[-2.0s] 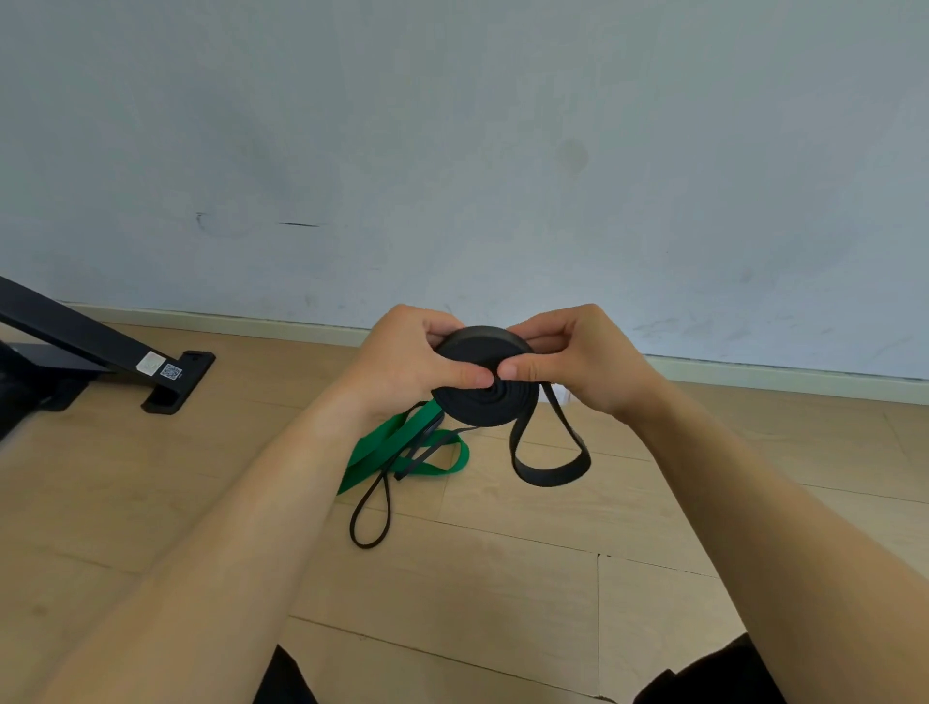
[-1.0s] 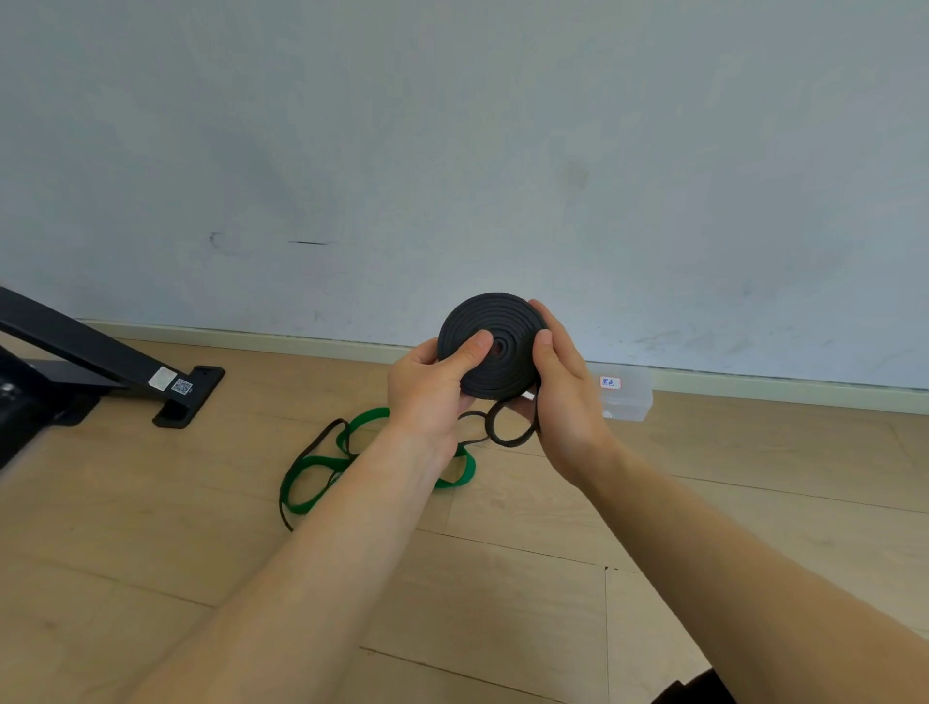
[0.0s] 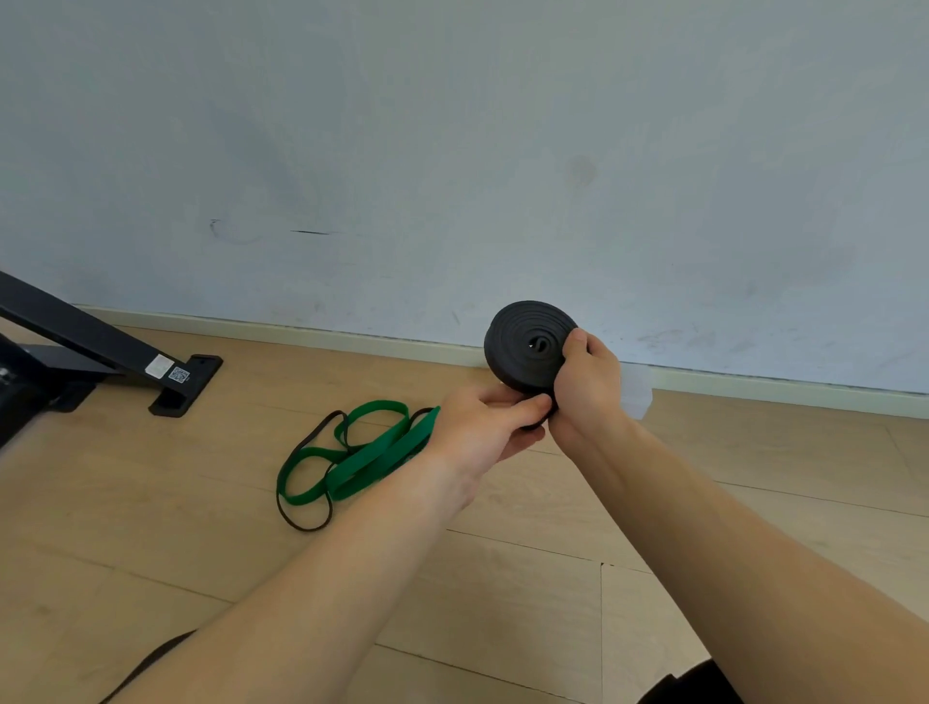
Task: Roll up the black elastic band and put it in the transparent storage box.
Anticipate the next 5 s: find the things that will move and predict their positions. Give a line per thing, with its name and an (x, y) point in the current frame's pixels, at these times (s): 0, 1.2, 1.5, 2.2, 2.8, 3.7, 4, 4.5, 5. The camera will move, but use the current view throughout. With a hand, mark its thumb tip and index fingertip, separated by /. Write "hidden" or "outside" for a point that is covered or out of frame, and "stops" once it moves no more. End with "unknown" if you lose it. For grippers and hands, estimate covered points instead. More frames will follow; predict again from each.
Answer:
wide black elastic band: (533, 345) (554, 333) (549, 338) (630, 429) (609, 423) (588, 411) (599, 393) (583, 394) (581, 406)
left hand: (548, 403)/(542, 401) (539, 365)/(533, 358) (523, 353)/(516, 348) (595, 407)/(621, 403) (588, 415)/(611, 386) (559, 410)/(569, 370) (586, 371)/(581, 386) (572, 369)/(550, 366) (589, 387)/(583, 383)
right hand: (573, 339)/(544, 343) (584, 344)/(560, 338) (581, 344)/(552, 339) (618, 429)/(592, 411) (598, 429)/(580, 431) (591, 419)/(579, 410) (610, 403)/(602, 405) (590, 395)/(582, 391) (646, 401)/(659, 395)

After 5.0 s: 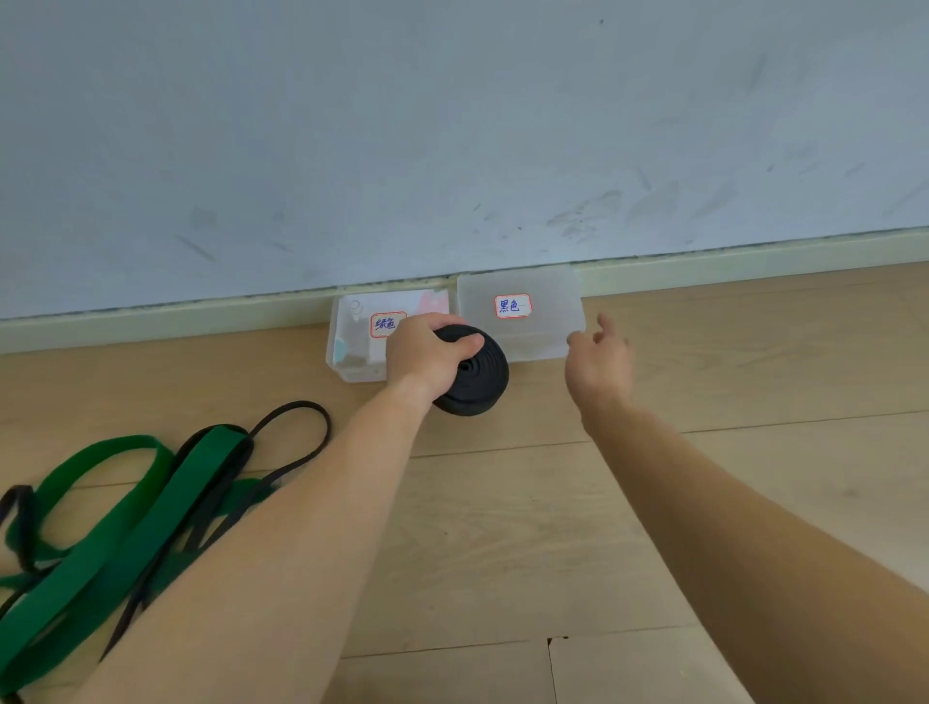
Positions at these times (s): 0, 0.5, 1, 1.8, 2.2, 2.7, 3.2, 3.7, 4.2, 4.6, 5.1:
wide black elastic band: (470, 369) (486, 444) (417, 657) (463, 591) (450, 596) (446, 557) (418, 603) (384, 548) (433, 517) stops
transparent storage box: (521, 312) (524, 380) (463, 513) (445, 480) (446, 474) (447, 459) (452, 458) (473, 451) (472, 440) (474, 438) (469, 452)
left hand: (478, 333)/(467, 325) (496, 407)/(492, 395) (435, 601)/(424, 579) (478, 547)/(474, 517) (469, 553)/(465, 523) (475, 526)/(473, 489) (451, 569)/(452, 539) (398, 502)/(390, 479) (447, 475)/(441, 461) (453, 483)/(445, 464) (443, 467)/(435, 448)
right hand: (579, 336)/(596, 316) (563, 396)/(588, 366) (486, 538)/(489, 423) (454, 506)/(480, 421) (465, 511)/(492, 431) (472, 425)/(494, 427) (494, 378)/(483, 361) (477, 346)/(455, 339) (494, 332)/(515, 296) (518, 347)/(507, 345) (493, 447)/(481, 449)

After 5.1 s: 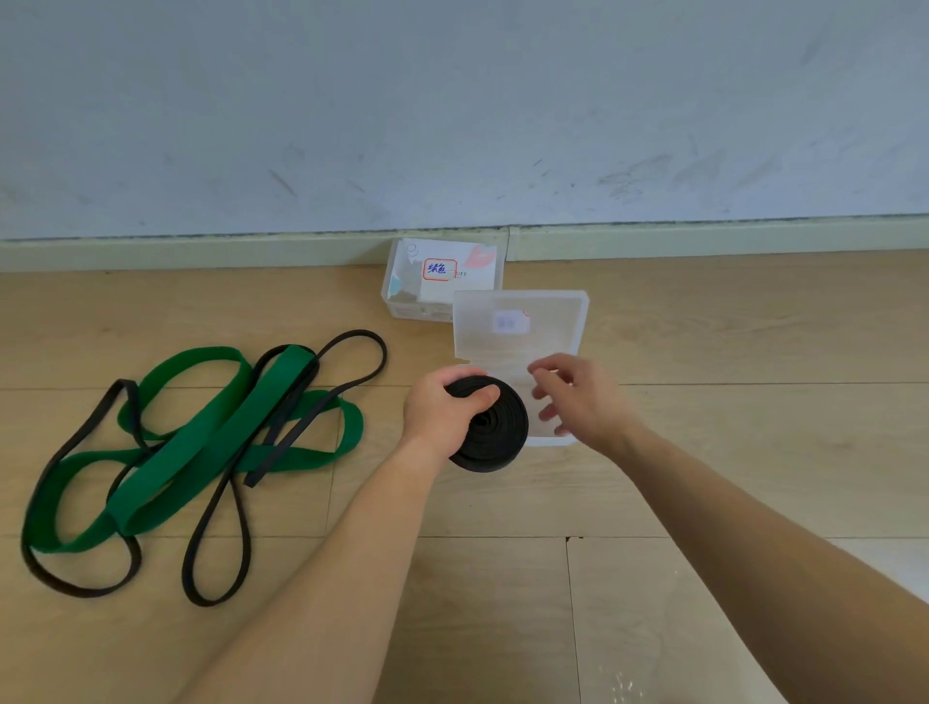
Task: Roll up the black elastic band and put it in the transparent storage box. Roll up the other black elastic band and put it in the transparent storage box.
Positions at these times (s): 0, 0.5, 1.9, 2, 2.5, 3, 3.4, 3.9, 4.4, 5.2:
wide black elastic band: (485, 424) (508, 369) (516, 416) (517, 417) (512, 427) (508, 435) (509, 435) (511, 441) (505, 449) (487, 450)
transparent storage box: (520, 366) (520, 366) (514, 381) (515, 382) (511, 387) (511, 393) (511, 393) (509, 395) (514, 406) (502, 436)
left hand: (495, 385)/(487, 371) (501, 338)/(491, 321) (484, 416)/(496, 385) (480, 433)/(497, 400) (495, 429)/(487, 401) (483, 410)/(485, 411) (484, 417)/(491, 403) (481, 418)/(484, 414) (479, 434)/(477, 438) (420, 430)/(432, 407)
right hand: (540, 371)/(528, 373) (539, 380)/(543, 354) (560, 415)/(541, 399) (558, 417)/(540, 398) (550, 417)/(534, 399) (517, 402)/(531, 409) (516, 409)/(525, 399) (515, 405)/(521, 411) (529, 421)/(527, 426) (520, 446)/(511, 443)

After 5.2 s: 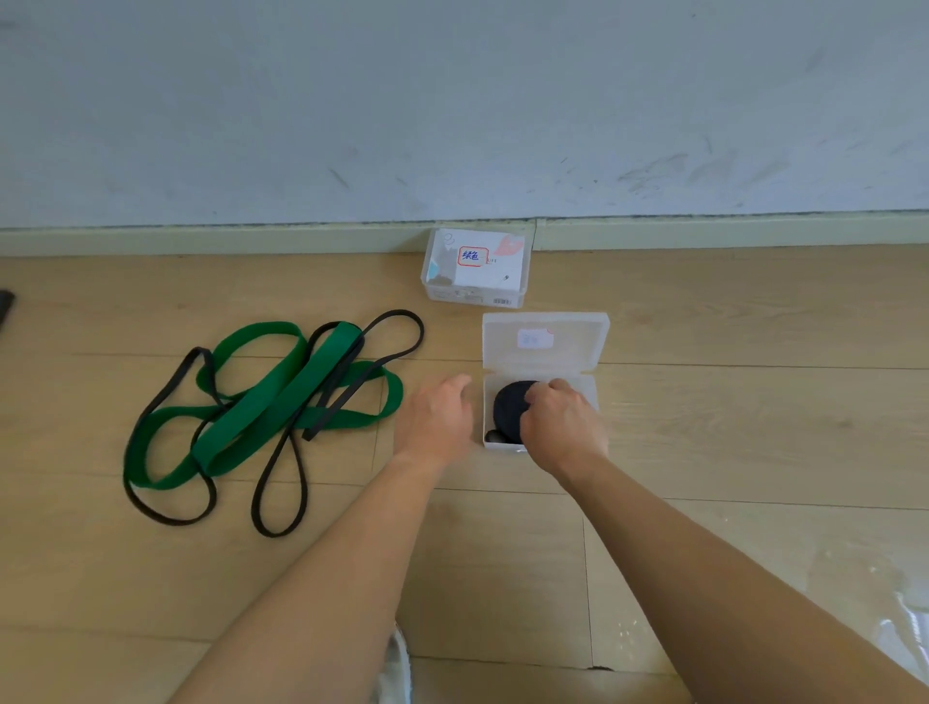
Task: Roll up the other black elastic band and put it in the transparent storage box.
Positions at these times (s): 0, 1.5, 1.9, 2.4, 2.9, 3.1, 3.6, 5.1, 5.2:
thin black elastic band: (300, 414) (251, 298) outside outside outside outside outside (412, 380) (400, 369)
green elastic band: (264, 402) (109, 431) outside hidden outside outside outside stops
left hand: (456, 392)/(466, 374) (154, 128)/(169, 161) outside unknown
right hand: (542, 408)/(534, 407) (282, 179)/(293, 224) unknown

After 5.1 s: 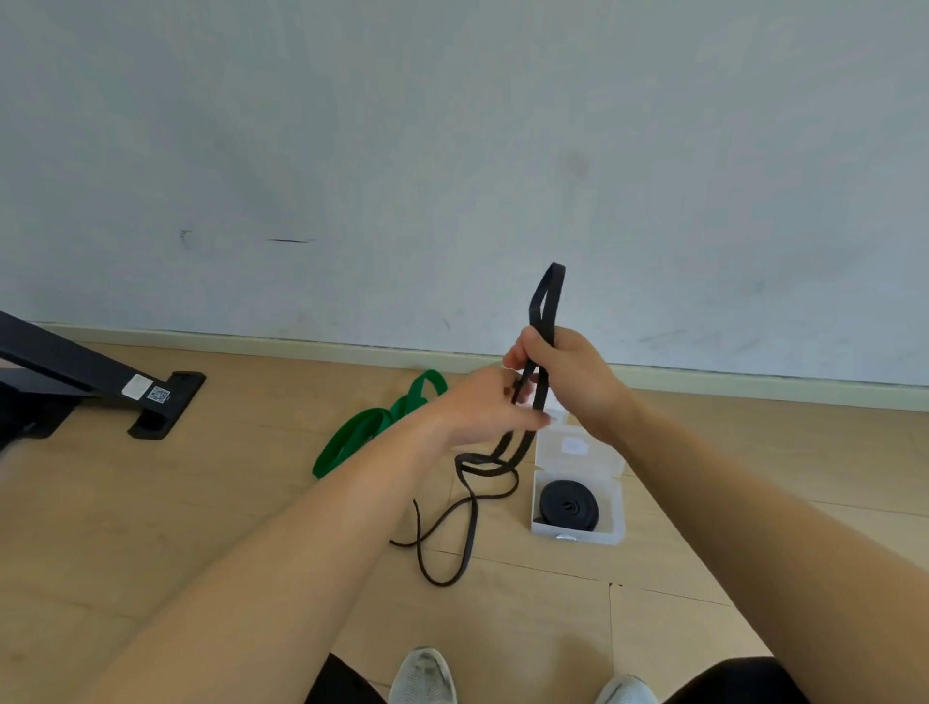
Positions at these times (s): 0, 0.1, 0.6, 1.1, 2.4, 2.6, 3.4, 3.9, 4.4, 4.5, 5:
thin black elastic band: (515, 440) (515, 431) (534, 437) (546, 437) (534, 441) (544, 443) (575, 483) (541, 464) (594, 469) (596, 469) (555, 448)
left hand: (543, 403)/(534, 413) (503, 340)/(519, 353) (509, 295)/(508, 291) (507, 293)/(506, 287) (516, 296)/(530, 295) (526, 297)/(534, 291) (526, 398)/(523, 392) (552, 339)/(549, 330) (537, 397)/(525, 382) (539, 399)/(525, 385) (547, 355)/(549, 348)
right hand: (524, 329)/(516, 364) (518, 338)/(521, 374) (495, 388)/(499, 379) (537, 335)/(524, 359) (527, 298)/(534, 335) (526, 298)/(542, 336) (512, 391)/(523, 414) (535, 330)/(530, 358) (526, 387)/(533, 412) (526, 383)/(538, 415) (541, 339)/(533, 376)

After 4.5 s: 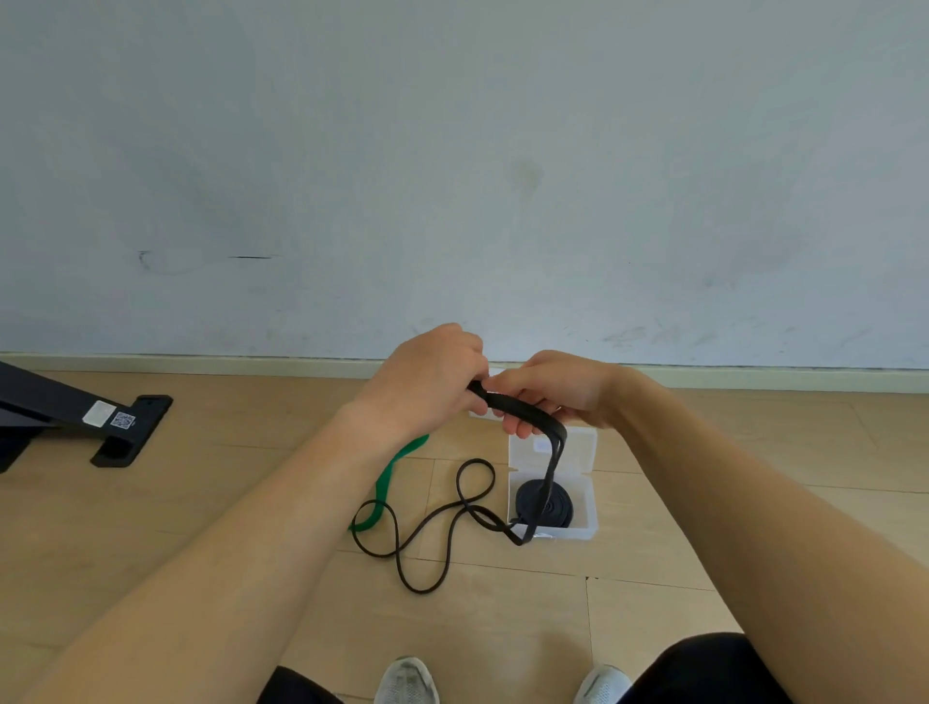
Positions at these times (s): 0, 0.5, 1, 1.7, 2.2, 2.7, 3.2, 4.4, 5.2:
thin black elastic band: (552, 464) (509, 446) (545, 443) (493, 431) (503, 429) (512, 425) (523, 421) (511, 416) (505, 408)
left hand: (495, 400)/(482, 387) (498, 357)/(500, 351) (482, 366)/(482, 361) (487, 345)/(493, 346) (476, 354)/(474, 348) (475, 366)/(474, 358) (488, 362)/(483, 342) (497, 379)/(494, 353) (484, 371)/(481, 350)
right hand: (481, 386)/(495, 416) (491, 342)/(485, 378) (489, 350)/(498, 400) (494, 327)/(465, 362) (485, 324)/(473, 393) (480, 340)/(471, 391) (491, 321)/(481, 401) (498, 329)/(476, 400) (489, 346)/(470, 386)

